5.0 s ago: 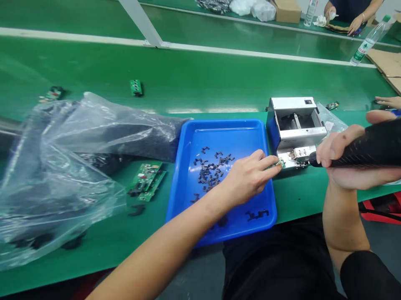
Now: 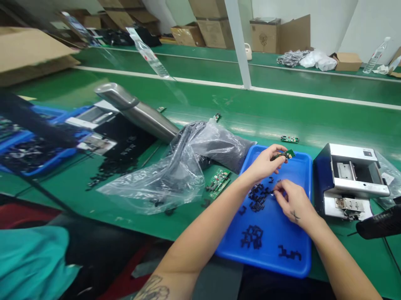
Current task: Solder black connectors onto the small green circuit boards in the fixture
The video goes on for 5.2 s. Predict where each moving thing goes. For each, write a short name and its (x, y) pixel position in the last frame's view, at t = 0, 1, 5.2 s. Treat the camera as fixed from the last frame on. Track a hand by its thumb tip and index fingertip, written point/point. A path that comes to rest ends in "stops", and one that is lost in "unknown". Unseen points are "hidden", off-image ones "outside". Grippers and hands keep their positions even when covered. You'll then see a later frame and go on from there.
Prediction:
small green circuit board: (283, 155) (316, 196) (330, 208)
left hand: (285, 161)/(287, 154) (314, 203)/(313, 205) (317, 210)/(320, 213)
right hand: (272, 192)/(273, 192) (332, 210)/(330, 214) unknown

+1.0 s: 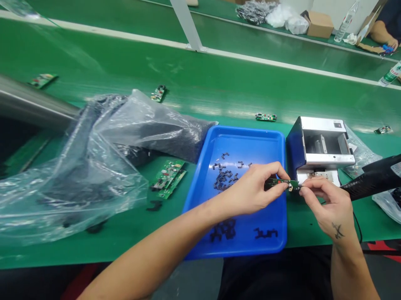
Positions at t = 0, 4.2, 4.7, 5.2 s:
black electric screwdriver: (373, 179) hidden (359, 180) (362, 182)
small green circuit board: (284, 183) (301, 190) stops
left hand: (286, 185)/(286, 187) (290, 191)/(294, 192) stops

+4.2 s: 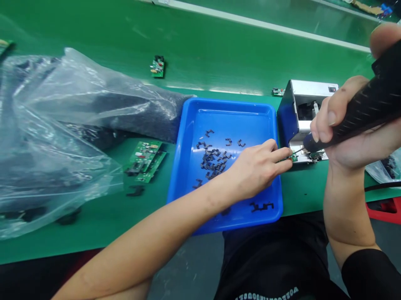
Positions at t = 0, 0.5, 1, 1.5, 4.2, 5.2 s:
black electric screwdriver: hidden (364, 110) (368, 106) (384, 158) hidden (388, 134)
small green circuit board: (292, 157) (293, 158) (292, 157) (292, 158) (264, 123) (255, 82)
small green circuit board: (157, 66) (157, 66) (157, 66) (157, 66) (157, 66) (206, 78)
left hand: (281, 164)/(286, 166) (279, 164)/(285, 167) (278, 163)/(284, 165) (276, 162)/(285, 165) (259, 123)/(263, 122) (227, 80)/(222, 69)

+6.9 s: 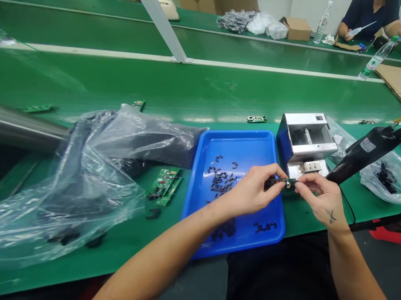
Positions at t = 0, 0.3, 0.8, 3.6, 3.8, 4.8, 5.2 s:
black electric screwdriver: (362, 153) (362, 153) (362, 153) (337, 141) (327, 144) (351, 176) (346, 175)
small green circuit board: (283, 182) (283, 180) (291, 176) stops
right hand: (297, 184)/(297, 185) (298, 182)/(296, 184) (299, 181)/(293, 180) (366, 98)/(304, 99) (364, 124)/(309, 108) outside/(369, 144) outside/(360, 140)

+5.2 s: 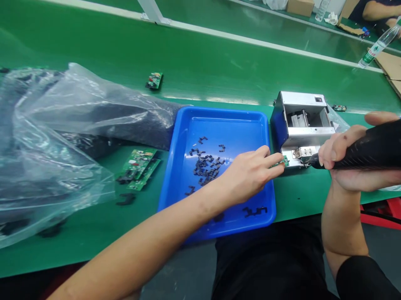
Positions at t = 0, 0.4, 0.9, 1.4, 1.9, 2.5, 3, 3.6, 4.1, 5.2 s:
black electric screwdriver: (363, 148) (360, 152) (358, 143) (356, 131) hidden (338, 167) (361, 140) stops
small green circuit board: (284, 161) (285, 161) (284, 162) (285, 161) (283, 162) (247, 143) (254, 139) (216, 83) (255, 95) (255, 95)
small green circuit board: (154, 81) (154, 81) (154, 81) (154, 81) (154, 81) (154, 81) (154, 81) (185, 79) (193, 79) hidden
left hand: (268, 168)/(277, 170) (268, 169)/(278, 170) (269, 169)/(278, 171) (271, 170)/(277, 172) (272, 173)/(277, 174) (250, 128)/(255, 129) (246, 143)/(251, 138) (219, 92)/(212, 85) (204, 89)/(194, 85) (278, 166)/(280, 167)

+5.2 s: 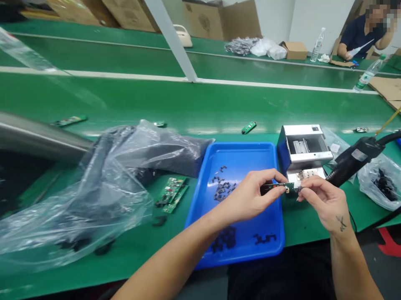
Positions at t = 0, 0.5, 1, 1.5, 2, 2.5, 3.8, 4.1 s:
black electric screwdriver: (354, 160) (354, 160) (354, 160) (354, 160) (370, 198) (349, 176) (329, 145) (327, 141)
small green circuit board: (283, 187) (285, 189) (287, 186) (290, 183) (292, 183) stops
left hand: (285, 188)/(286, 188) (286, 191)/(285, 191) (286, 189)/(290, 191) (271, 191)/(285, 191) (273, 191)/(284, 192) (275, 190)/(285, 190) (277, 192)/(287, 191) (277, 192)/(287, 192)
right hand: (301, 191)/(300, 193) (298, 190)/(297, 193) (299, 190)/(296, 191) (328, 195)/(332, 185) outside/(368, 167) outside/(347, 157) (324, 129)/(283, 139) outside/(294, 110)

